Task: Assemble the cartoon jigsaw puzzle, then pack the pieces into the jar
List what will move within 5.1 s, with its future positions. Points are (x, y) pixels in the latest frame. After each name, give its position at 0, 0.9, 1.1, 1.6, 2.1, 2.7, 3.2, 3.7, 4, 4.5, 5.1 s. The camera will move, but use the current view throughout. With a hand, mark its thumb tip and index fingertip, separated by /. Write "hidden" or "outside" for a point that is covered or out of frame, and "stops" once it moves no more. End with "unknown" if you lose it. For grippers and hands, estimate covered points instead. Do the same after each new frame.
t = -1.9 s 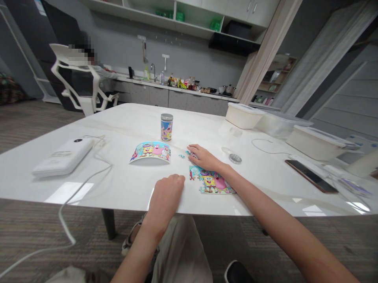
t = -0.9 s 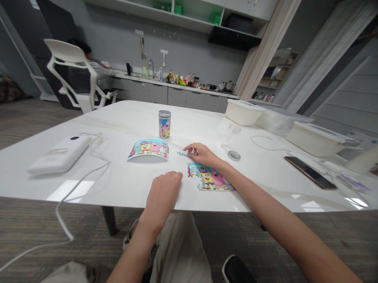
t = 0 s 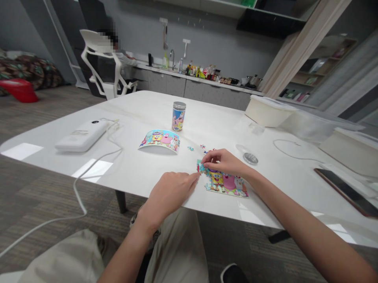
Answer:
light turquoise puzzle piece: (201, 165) (204, 168) (205, 171) (205, 170) (204, 169) (204, 172) (204, 173) (206, 174) (207, 174) (207, 173) (208, 171)
left hand: (196, 181)/(196, 179) (196, 181)/(196, 178) (196, 181)/(197, 178) (196, 181)/(196, 179) (196, 181)/(197, 177) (196, 181)/(196, 180) (195, 181)/(197, 179) (193, 182)/(198, 176) (193, 180)/(197, 175) (212, 173)/(207, 179) (208, 175)/(203, 179)
right hand: (203, 166)/(202, 166) (205, 166)/(202, 169) (206, 168)/(208, 175) (207, 166)/(210, 173) (208, 167)/(205, 169) (205, 174)/(204, 170) (205, 174)/(207, 172) (208, 175)/(207, 176) (209, 175)/(207, 176) (210, 176)/(208, 167) (209, 171)/(205, 169)

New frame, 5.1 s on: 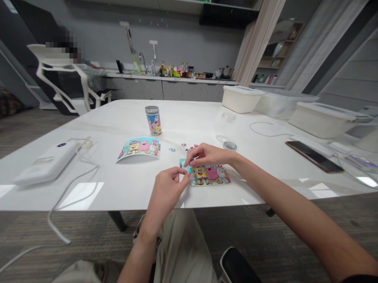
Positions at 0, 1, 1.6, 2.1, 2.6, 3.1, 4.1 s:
teal patterned puzzle piece: (172, 149) (172, 149) (172, 149) (172, 149) (172, 149) (172, 149) (183, 150)
left hand: (190, 172)/(187, 177) (190, 190)/(192, 189) (190, 190)/(192, 188) (190, 190)/(190, 186) (184, 180)/(182, 174) (169, 141)/(168, 143) (182, 152)/(181, 151)
right hand: (189, 169)/(186, 167) (192, 174)/(190, 175) (190, 170)/(189, 170) (190, 145)/(190, 151) (200, 139)/(196, 142) (196, 146)/(193, 147) (191, 149)/(189, 149)

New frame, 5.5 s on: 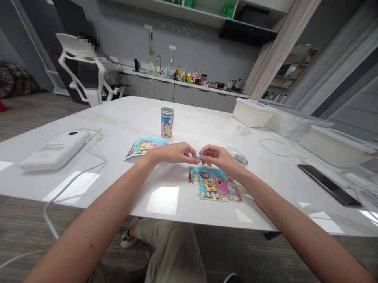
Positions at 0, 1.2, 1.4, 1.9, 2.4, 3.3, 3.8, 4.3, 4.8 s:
teal patterned puzzle piece: (200, 158) (199, 161) (199, 162) (210, 147) (210, 148) (205, 153) (198, 164) (196, 175) (195, 177)
left hand: (199, 163)/(195, 166) (199, 159)/(196, 163) (199, 159)/(196, 162) (184, 155)/(186, 154) (191, 159)/(196, 157) (191, 159)/(196, 159) (190, 158)/(191, 158) (193, 179)/(191, 176) (192, 179)/(191, 177)
right hand: (198, 159)/(199, 155) (198, 165)/(203, 160) (198, 166)/(203, 160) (209, 146)/(213, 144) (209, 147)/(209, 145) (205, 151)/(207, 151) (198, 164)/(198, 164) (199, 175)/(196, 176) (197, 176)/(194, 177)

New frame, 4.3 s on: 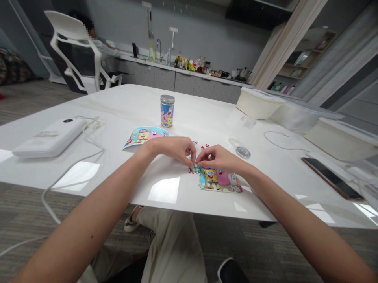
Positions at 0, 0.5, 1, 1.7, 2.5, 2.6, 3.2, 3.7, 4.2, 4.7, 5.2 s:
left hand: (193, 169)/(191, 167) (192, 170)/(191, 167) (193, 171)/(191, 168) (193, 171)/(191, 167) (191, 170)/(191, 167) (192, 171)/(191, 167) (192, 173)/(195, 172) (193, 173)/(196, 172) (195, 170)/(196, 171) (195, 169)/(194, 168) (194, 174)/(191, 168)
right hand: (199, 166)/(196, 167) (197, 167)/(194, 168) (197, 168)/(195, 169) (197, 169)/(194, 169) (200, 166)/(197, 167) (200, 166)/(197, 167) (201, 163)/(199, 165) (201, 162)/(199, 165) (201, 162)/(198, 165) (201, 163)/(198, 166) (197, 175)/(197, 169)

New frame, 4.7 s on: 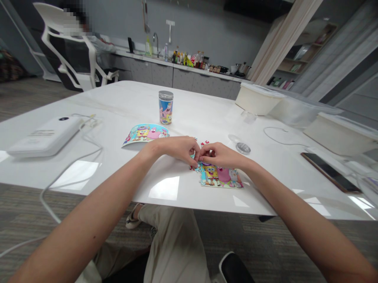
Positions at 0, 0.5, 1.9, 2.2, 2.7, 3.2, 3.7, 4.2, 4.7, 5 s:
left hand: (195, 166)/(194, 165) (195, 171)/(191, 164) (193, 172)/(190, 166) (192, 172)/(190, 165) (192, 171)/(190, 165) (192, 171)/(190, 166) (193, 172)/(189, 166) (192, 172)/(189, 165) (187, 144)/(184, 146) (184, 140)/(182, 140)
right hand: (201, 159)/(198, 163) (197, 172)/(197, 165) (198, 166)/(197, 166) (200, 166)/(196, 167) (198, 168)/(196, 166) (198, 168)/(197, 168) (198, 170)/(198, 172) (199, 160)/(199, 164) (219, 128)/(214, 137) (213, 139)/(208, 140)

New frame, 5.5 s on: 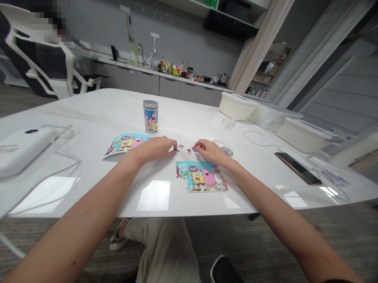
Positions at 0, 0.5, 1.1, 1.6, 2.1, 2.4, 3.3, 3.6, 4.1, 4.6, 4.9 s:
red multicolored puzzle piece: (194, 149) (195, 149) (194, 150) (194, 151) (191, 152) (185, 164) (181, 180) stops
left hand: (175, 152)/(175, 150) (173, 151)/(174, 151) (173, 152)/(174, 151) (173, 152)/(174, 152) (173, 153)/(174, 152) (174, 154)/(174, 152) (177, 172)/(174, 172) (179, 202)/(186, 187) (178, 204)/(183, 191) (178, 203)/(182, 191) (178, 203)/(183, 189)
right hand: (196, 147)/(193, 149) (198, 149)/(193, 149) (196, 153)/(195, 150) (195, 152)/(195, 150) (193, 152)/(191, 150) (186, 161)/(187, 161) (183, 169)/(184, 171) (184, 175)/(187, 177) stops

